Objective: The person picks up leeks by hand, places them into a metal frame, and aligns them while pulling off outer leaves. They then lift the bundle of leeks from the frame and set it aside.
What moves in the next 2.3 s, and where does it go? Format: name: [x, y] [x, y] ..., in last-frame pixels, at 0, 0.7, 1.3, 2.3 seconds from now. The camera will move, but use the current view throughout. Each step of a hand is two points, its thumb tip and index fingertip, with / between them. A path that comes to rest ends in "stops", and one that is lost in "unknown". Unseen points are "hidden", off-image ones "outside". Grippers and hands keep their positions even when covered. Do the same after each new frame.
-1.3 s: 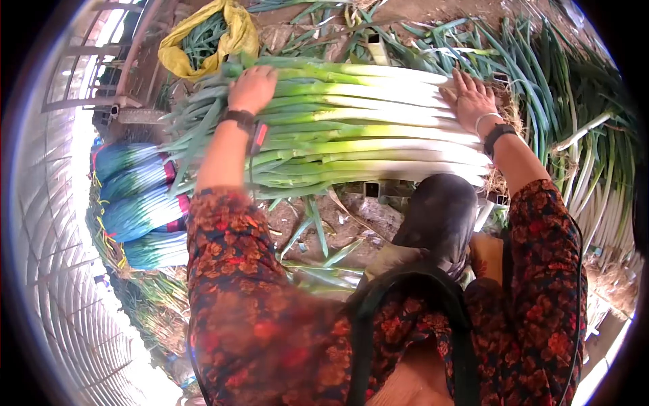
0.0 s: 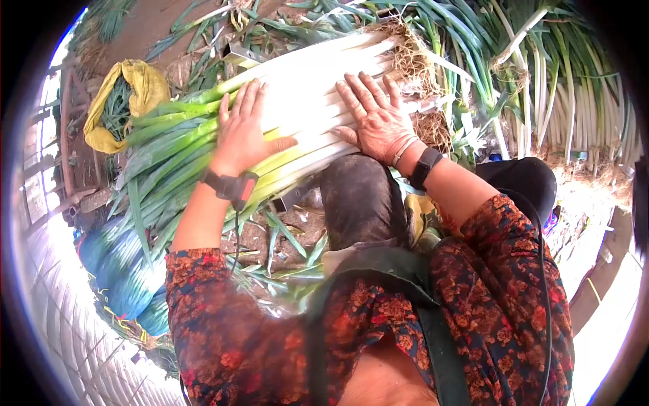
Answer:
metal frame with end plate: hidden hidden [416, 82] [551, 122]
left hand: [294, 142]/[263, 82] [288, 144]/[265, 83] [277, 147]/[270, 81] [289, 145]/[274, 91]
right hand: [338, 127]/[343, 82] [389, 64]/[385, 45] [428, 72]/[407, 94] [492, 288]/[486, 285]

